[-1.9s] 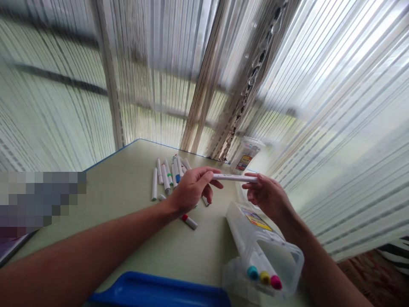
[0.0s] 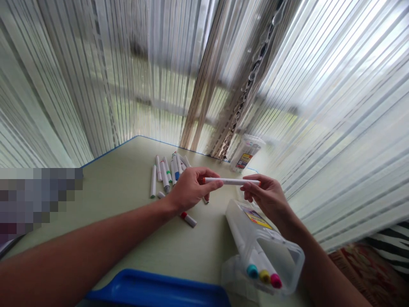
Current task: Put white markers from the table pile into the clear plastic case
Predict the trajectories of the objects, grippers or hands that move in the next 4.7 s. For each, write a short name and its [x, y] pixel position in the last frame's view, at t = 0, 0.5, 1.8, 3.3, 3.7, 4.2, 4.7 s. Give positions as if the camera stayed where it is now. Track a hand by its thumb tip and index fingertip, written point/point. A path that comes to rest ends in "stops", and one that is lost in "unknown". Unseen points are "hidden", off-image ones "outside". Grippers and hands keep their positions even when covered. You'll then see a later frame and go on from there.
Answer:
left hand: [225, 185]/[220, 182] [219, 177]/[219, 176] [213, 172]/[220, 172] [218, 173]/[221, 172] [224, 185]/[221, 183] [217, 174]/[221, 175] [219, 178]/[221, 178]
right hand: [245, 184]/[244, 180] [249, 181]/[244, 178] [258, 182]/[248, 178] [253, 181]/[246, 176] [245, 185]/[243, 182] [254, 180]/[244, 175] [250, 180]/[244, 177]

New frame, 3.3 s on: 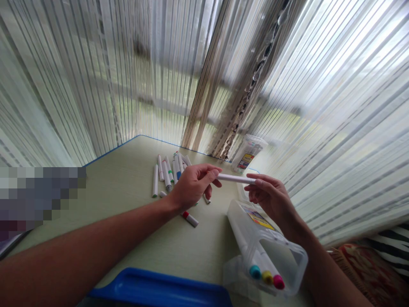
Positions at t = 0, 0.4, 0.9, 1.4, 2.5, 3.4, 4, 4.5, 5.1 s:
left hand: [220, 173]/[223, 172] [226, 185]/[223, 183] [219, 174]/[223, 175] [221, 178]/[223, 178] [222, 176]/[223, 179] [223, 178]/[224, 179] [220, 174]/[223, 174] [226, 183]/[220, 184] [222, 176]/[223, 180]
right hand: [255, 181]/[248, 176] [247, 185]/[245, 182] [256, 180]/[246, 176] [253, 180]/[247, 177] [251, 180]/[246, 177] [252, 180]/[247, 180] [256, 176]/[248, 175] [246, 186]/[245, 184] [255, 177]/[248, 176]

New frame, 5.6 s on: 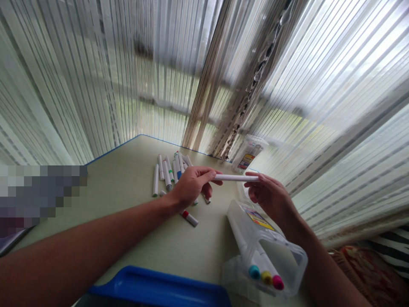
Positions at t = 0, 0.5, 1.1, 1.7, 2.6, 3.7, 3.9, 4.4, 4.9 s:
white marker with orange ends: [235, 177] [232, 180] [233, 182] [235, 188] [234, 190] [236, 199] [235, 199] [234, 198] [233, 192]
left hand: [218, 174]/[223, 176] [223, 180]/[223, 181] [223, 179]/[222, 183] [225, 184]/[224, 191] [226, 188]/[225, 194] [226, 198]/[224, 204] [225, 196]/[223, 203] [224, 195]/[224, 201] [222, 188]/[222, 195]
right hand: [258, 176]/[248, 174] [255, 178]/[246, 177] [255, 179]/[245, 179] [251, 182]/[242, 185] [247, 186]/[240, 185] [245, 188]/[239, 188] stops

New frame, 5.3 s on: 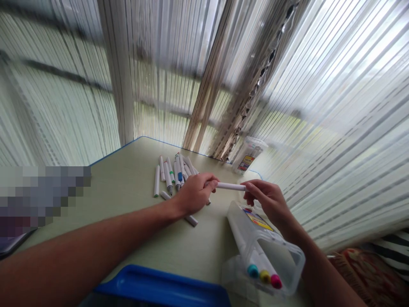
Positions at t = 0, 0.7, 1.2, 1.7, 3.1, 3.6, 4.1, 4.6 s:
white marker with orange ends: [229, 186] [229, 182] [229, 181] [233, 183] [233, 182] [235, 189] [234, 184] [237, 187]
left hand: [218, 182]/[220, 187] [221, 177]/[221, 181] [218, 172]/[220, 182] [226, 187]/[225, 182] [224, 180]/[222, 179] [238, 198]/[231, 189] [228, 186]/[224, 183] [222, 187]/[218, 183]
right hand: [246, 185]/[241, 187] [247, 186]/[242, 182] [251, 182]/[244, 182] [247, 187]/[244, 182] [247, 189]/[245, 184] [241, 194]/[240, 187] [246, 190]/[245, 184] [256, 203]/[251, 189]

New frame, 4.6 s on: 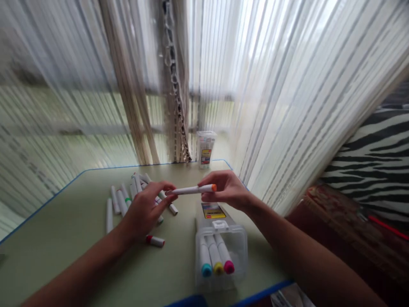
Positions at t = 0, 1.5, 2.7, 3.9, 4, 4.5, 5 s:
white marker with orange ends: [190, 190] [192, 192] [183, 185] [193, 187] [206, 191] [239, 239] outside
left hand: [177, 196]/[176, 193] [175, 200]/[174, 197] [173, 190]/[171, 186] [173, 191]/[178, 186] [178, 194]/[184, 188] [193, 242]/[202, 232] [168, 229]/[185, 231]
right hand: [204, 201]/[201, 187] [201, 191]/[199, 187] [202, 184]/[199, 182] [216, 191]/[210, 181] [229, 197]/[223, 186] [309, 301]/[306, 289] unknown

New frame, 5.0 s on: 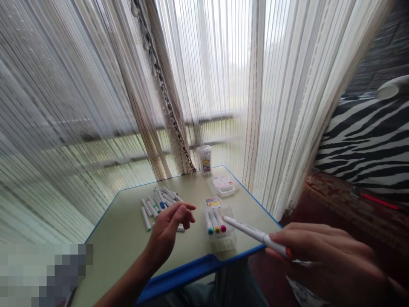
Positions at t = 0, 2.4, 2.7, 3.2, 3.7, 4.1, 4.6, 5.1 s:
white marker with orange ends: [254, 234] [225, 216] stops
white marker with pink ends: hidden hidden hidden [175, 192] [181, 177] [191, 176] stops
left hand: [186, 207]/[195, 211] [176, 211]/[181, 215] [175, 192]/[178, 193] [171, 196]/[176, 194] [184, 180]/[184, 180] [182, 169]/[178, 169] [188, 176]/[188, 174] [191, 179]/[197, 183]

